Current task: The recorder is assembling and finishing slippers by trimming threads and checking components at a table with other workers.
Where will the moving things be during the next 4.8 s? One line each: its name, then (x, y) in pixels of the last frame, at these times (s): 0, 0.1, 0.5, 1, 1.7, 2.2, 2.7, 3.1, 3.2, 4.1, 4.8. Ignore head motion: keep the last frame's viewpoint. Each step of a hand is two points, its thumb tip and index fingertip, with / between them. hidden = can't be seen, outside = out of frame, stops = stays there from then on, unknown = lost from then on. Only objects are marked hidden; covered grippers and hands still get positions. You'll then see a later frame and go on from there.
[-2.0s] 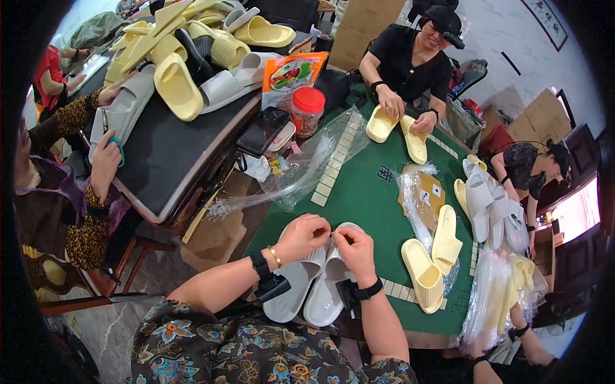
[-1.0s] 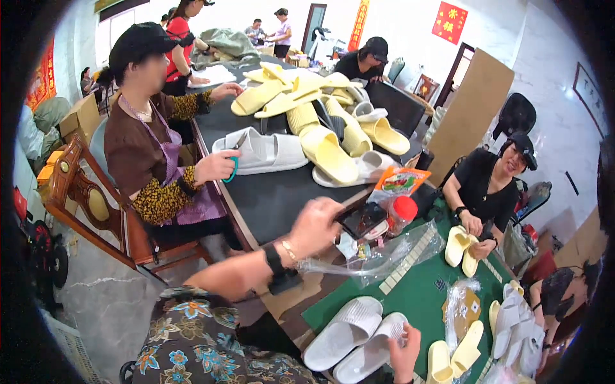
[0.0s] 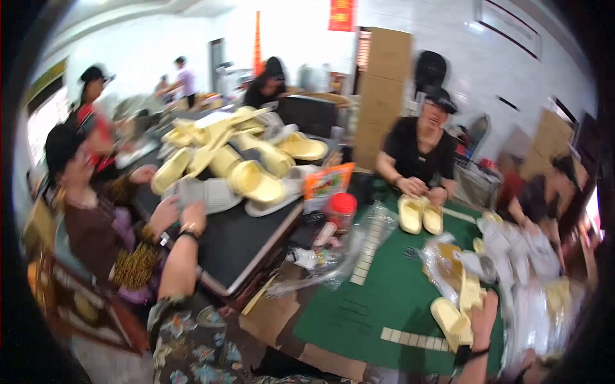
grey slipper: (207, 194) (205, 193) (203, 205) (305, 277) (374, 333) (386, 326) (376, 337) (375, 338) (375, 337) (380, 328) (380, 328)
grey slipper: (210, 208) (211, 206) (211, 221) (317, 305) (337, 307) (338, 324) (339, 333) stops
thin clear plastic tie: hidden hidden hidden hidden hidden hidden hidden hidden hidden (374, 326) (349, 378)
left hand: (198, 211)/(198, 207) (203, 207)/(203, 204) (189, 222)/(188, 219) (286, 303)/(284, 295) (338, 325)/(333, 293) (341, 315)/(365, 296) (360, 315)/(362, 291) (331, 241)/(324, 241) (331, 240)/(325, 242) (362, 331)/(365, 326) (327, 378)/(323, 375)
right hand: (477, 309)/(485, 296) (471, 313)/(477, 302) (553, 255)/(557, 242) (388, 303)/(386, 290) (415, 345)/(415, 332) (420, 294)/(416, 285) (402, 306)/(406, 286) (387, 349)/(400, 325) (388, 346)/(401, 324) (375, 338)/(377, 323) (365, 383)/(366, 382)

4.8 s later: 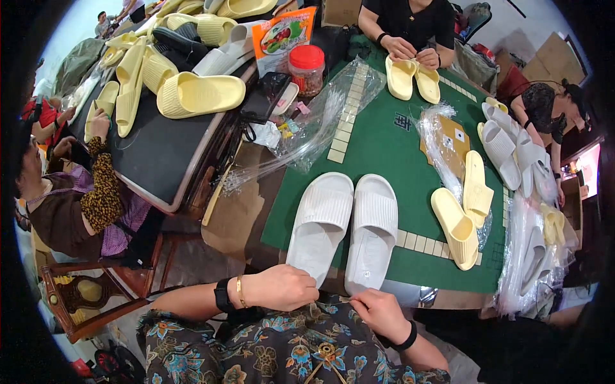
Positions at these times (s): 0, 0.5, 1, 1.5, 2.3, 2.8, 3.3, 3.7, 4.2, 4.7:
grey slipper: (372, 233) (372, 233) (372, 233) (372, 233) (372, 233) (372, 233) (372, 233) (357, 244) (496, 204) (498, 189)
grey slipper: (320, 230) (320, 230) (320, 230) (320, 230) (320, 230) (320, 230) (320, 230) (320, 230) (449, 182) (465, 161)
yellow slipper: (200, 95) (200, 95) (200, 95) (200, 95) (200, 95) (200, 95) (200, 95) (207, 90) (165, 86) (341, 244)
thin clear plastic tie: (334, 297) (346, 242) (351, 207) (360, 188) (359, 190) (358, 191) (363, 192) hidden hidden hidden
left hand: (308, 299)/(303, 295) (316, 250)/(327, 241) (307, 184)/(301, 184) (322, 174)/(320, 176) (354, 191)/(353, 189) (354, 194)/(352, 194) (357, 196)/(356, 192) (207, 96)/(182, 82) (132, 82)/(117, 68) (347, 228)/(359, 168)
right hand: (353, 303)/(354, 300) (362, 262)/(363, 260) (399, 227)/(399, 223) (392, 185)/(394, 186) (362, 195)/(364, 192) (363, 197)/(363, 194) (368, 200)/(371, 196) (382, 246)/(400, 211) (506, 205)/(518, 194) (429, 208)/(439, 185)

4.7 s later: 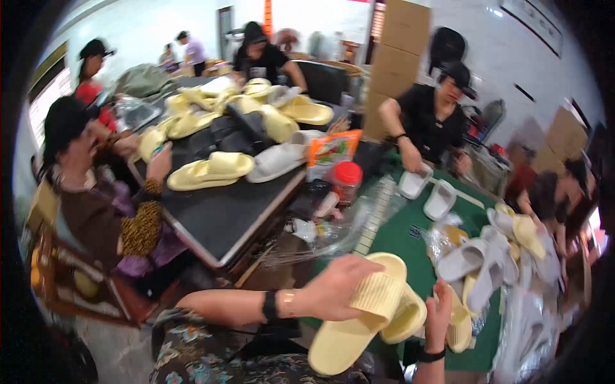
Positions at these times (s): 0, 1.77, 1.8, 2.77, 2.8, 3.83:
yellow slipper: (359, 313) (524, 259) stops
yellow slipper: (405, 315) (505, 299) stops
yellow slipper: (210, 168) (374, 289) (378, 301) (323, 307) (318, 309) (342, 300)
yellow slipper: (205, 182) (357, 323) (358, 328) (428, 319) (425, 320) (367, 314)
left hand: (363, 306)/(379, 265) (337, 316)/(350, 311) (340, 322)/(353, 318) (302, 281)/(304, 263) (309, 278)/(311, 260) (344, 296)/(355, 282)
right hand: (428, 301)/(439, 283) (440, 304)/(447, 294) (430, 302)/(432, 293) (456, 306)/(452, 297) (453, 307)/(449, 297) (372, 332)/(388, 311)

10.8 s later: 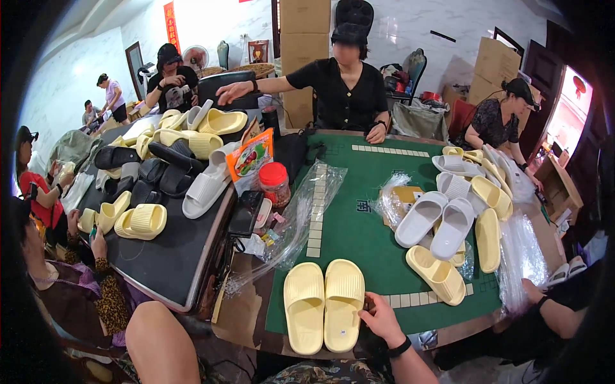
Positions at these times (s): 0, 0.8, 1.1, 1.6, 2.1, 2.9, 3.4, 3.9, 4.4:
right hand: (359, 312)/(365, 295) (363, 313)/(368, 295) (363, 312)/(367, 293) (361, 314)/(365, 296) (367, 313)/(368, 295) stops

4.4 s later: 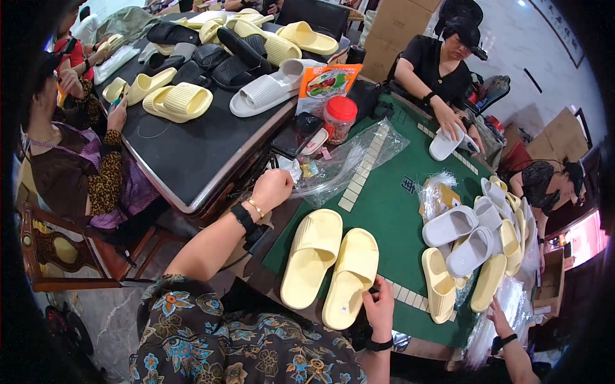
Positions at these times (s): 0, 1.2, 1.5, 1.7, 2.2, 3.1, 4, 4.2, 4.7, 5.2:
thin clear plastic tie: hidden hidden hidden hidden (303, 166) (230, 114) (329, 291) (317, 315) (310, 320) (334, 267)
left hand: (289, 184)/(289, 184) (303, 186)/(300, 187) (301, 185)/(300, 187) (300, 186)/(298, 187) (296, 178)/(296, 179) (222, 137)/(227, 139) (312, 270)/(314, 275) (298, 298)/(293, 302) (288, 309)/(281, 314) (312, 255)/(300, 257)
right hand: (366, 293)/(375, 277) (364, 293)/(374, 277) (365, 293)/(376, 277) (365, 292)/(375, 277) (365, 292)/(374, 278) (366, 293)/(374, 278) (346, 309)/(345, 306) (339, 319)/(340, 317) (334, 320)/(335, 318) (354, 295)/(356, 281)

